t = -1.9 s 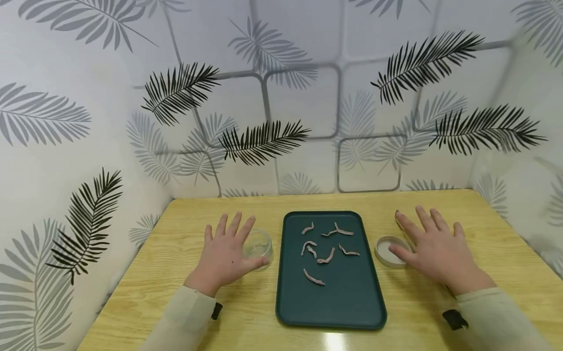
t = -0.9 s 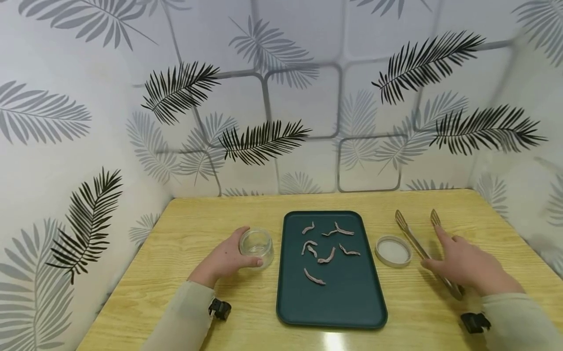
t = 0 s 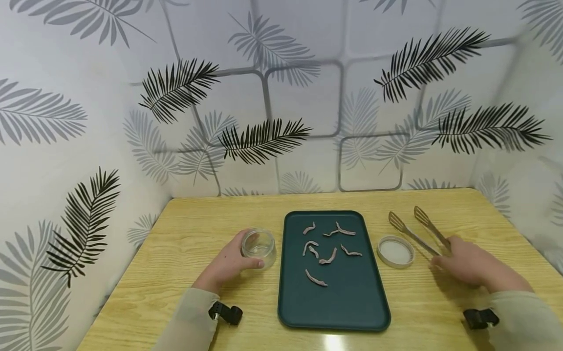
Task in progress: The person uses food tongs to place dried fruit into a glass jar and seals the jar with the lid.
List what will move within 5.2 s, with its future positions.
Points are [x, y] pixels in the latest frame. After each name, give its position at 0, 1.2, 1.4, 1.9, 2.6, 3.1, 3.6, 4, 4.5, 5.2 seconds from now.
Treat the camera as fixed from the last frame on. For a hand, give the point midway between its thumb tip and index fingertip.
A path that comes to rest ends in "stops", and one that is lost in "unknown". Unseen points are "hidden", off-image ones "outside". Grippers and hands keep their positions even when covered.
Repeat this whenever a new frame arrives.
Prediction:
metal food tongs: [428, 241] [348, 227] [343, 226] [342, 228] [332, 222] [310, 225] [302, 236] [312, 231] [349, 218] [374, 222]
dried fruit strip: [310, 228] [310, 228] [310, 228] [308, 228] [295, 220] [268, 223] [261, 235] hidden hidden hidden
right hand: [428, 245] [358, 229] [353, 229] [351, 231] [345, 229] [325, 232] [317, 240] [325, 236] [357, 224] [381, 228]

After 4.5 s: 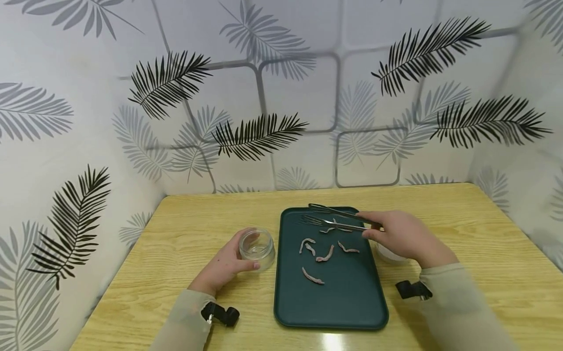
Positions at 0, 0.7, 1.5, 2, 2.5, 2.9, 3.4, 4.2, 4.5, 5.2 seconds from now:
metal food tongs: [343, 220] [369, 224] [372, 221] [354, 221] [331, 223] [307, 227] [292, 238] [311, 230] [329, 230] [341, 234]
dried fruit strip: [342, 229] [341, 224] [341, 217] [323, 215] [298, 218] [275, 222] [259, 234] hidden hidden hidden
right hand: [354, 221] [378, 225] [380, 222] [365, 221] [346, 224] [326, 229] [312, 238] [327, 232] [343, 230] [353, 233]

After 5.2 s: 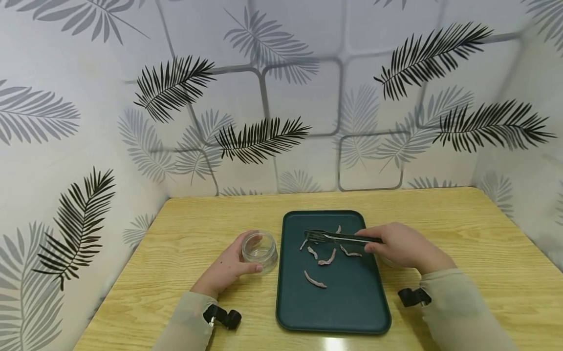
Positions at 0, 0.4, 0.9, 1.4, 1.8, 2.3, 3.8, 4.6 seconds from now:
metal food tongs: [343, 237] [343, 234] [336, 241] [336, 235] [337, 238] [334, 233] [306, 234] [362, 233]
dried fruit strip: [306, 241] [304, 244] [305, 241] [304, 232] [304, 237] [298, 230] hidden hidden
right hand: [355, 236] [356, 233] [349, 239] [350, 235] [349, 237] [348, 233] [325, 235] [373, 235]

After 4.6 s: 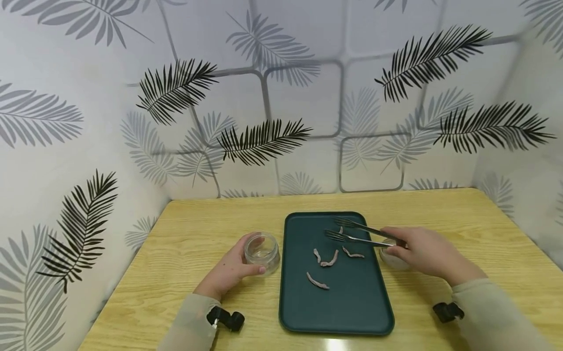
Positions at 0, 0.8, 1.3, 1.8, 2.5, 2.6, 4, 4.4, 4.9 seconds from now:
metal food tongs: [364, 234] [366, 234] [368, 233] [362, 234] [323, 233] [315, 234] [330, 243] [348, 251] [352, 254]
dried fruit strip: [340, 231] [339, 230] [332, 227] [323, 227] [284, 228] [276, 230] hidden hidden hidden
right hand: [375, 235] [378, 234] [379, 234] [373, 234] [341, 234] [335, 235] [346, 243] [359, 249] [365, 252]

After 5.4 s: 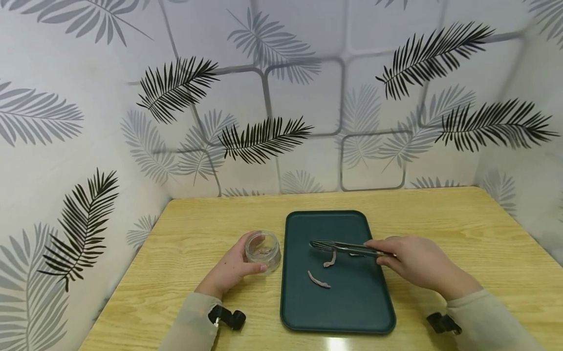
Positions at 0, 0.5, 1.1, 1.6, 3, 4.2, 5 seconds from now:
metal food tongs: [352, 249] [331, 244] [310, 240] [301, 244] [363, 251] [367, 256] [362, 251]
dried fruit strip: [314, 245] [293, 237] [271, 234] [264, 240] hidden hidden hidden
dried fruit strip: [332, 261] [332, 261] [332, 261] [332, 261] [332, 261] [332, 250] [325, 243]
right hand: [365, 247] [349, 243] [329, 241] [321, 243] [373, 250] [377, 257] [373, 251]

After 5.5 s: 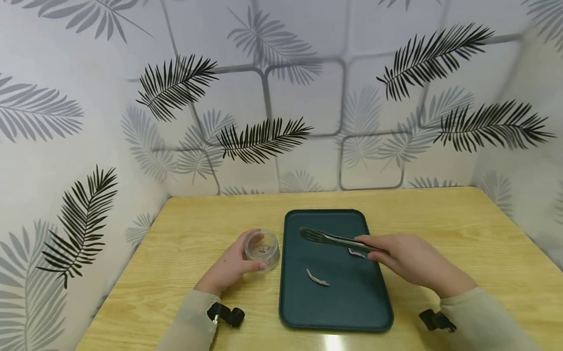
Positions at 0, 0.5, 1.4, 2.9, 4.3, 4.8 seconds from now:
metal food tongs: [342, 242] [313, 238] [288, 238] [372, 250] [388, 254] [375, 251]
dried fruit strip: [307, 234] [278, 234] hidden hidden hidden hidden
dried fruit strip: [355, 253] [355, 253] [355, 253] [355, 253] [353, 246] [339, 244]
right hand: [357, 243] [332, 239] [307, 236] [382, 249] [396, 255] [385, 253]

